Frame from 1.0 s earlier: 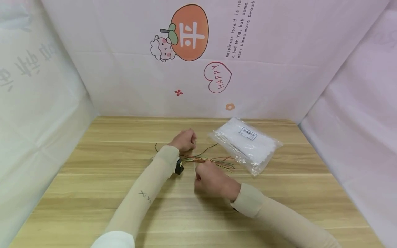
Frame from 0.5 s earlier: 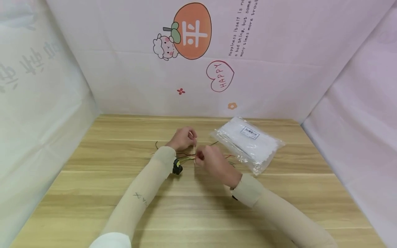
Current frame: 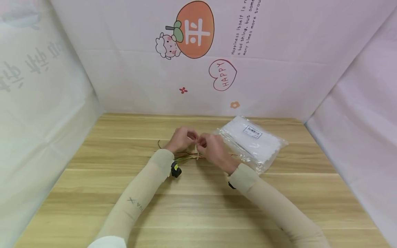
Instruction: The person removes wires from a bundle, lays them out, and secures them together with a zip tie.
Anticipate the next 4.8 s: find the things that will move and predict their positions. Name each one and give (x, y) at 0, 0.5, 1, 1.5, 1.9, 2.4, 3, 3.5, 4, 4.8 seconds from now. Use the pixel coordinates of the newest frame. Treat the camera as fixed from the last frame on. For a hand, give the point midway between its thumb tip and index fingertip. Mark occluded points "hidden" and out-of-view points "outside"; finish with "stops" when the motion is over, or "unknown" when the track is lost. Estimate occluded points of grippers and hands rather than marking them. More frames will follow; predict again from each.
left hand: (202, 141) (202, 141) (202, 141) (202, 141) (203, 139) (202, 141) (202, 144) (201, 146) (199, 149) (197, 153)
right hand: (201, 145) (202, 143) (203, 142) (202, 141) (202, 141) (200, 140) (200, 142) (204, 145) (205, 141) (196, 134)

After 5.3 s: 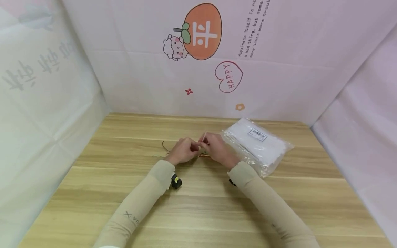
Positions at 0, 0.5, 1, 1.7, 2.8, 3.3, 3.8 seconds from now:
bundle of colored wires: (201, 155) (202, 153) (201, 151) (198, 146) (196, 151) (194, 151) (194, 155)
white zip tie: (202, 141) (202, 144) (201, 141) (202, 125) (198, 142) (196, 147) (198, 146)
left hand: (203, 152) (204, 155) (203, 155) (196, 149) (185, 153) (180, 153) (179, 156)
right hand: (203, 144) (206, 139) (206, 133) (206, 148) (214, 154) stops

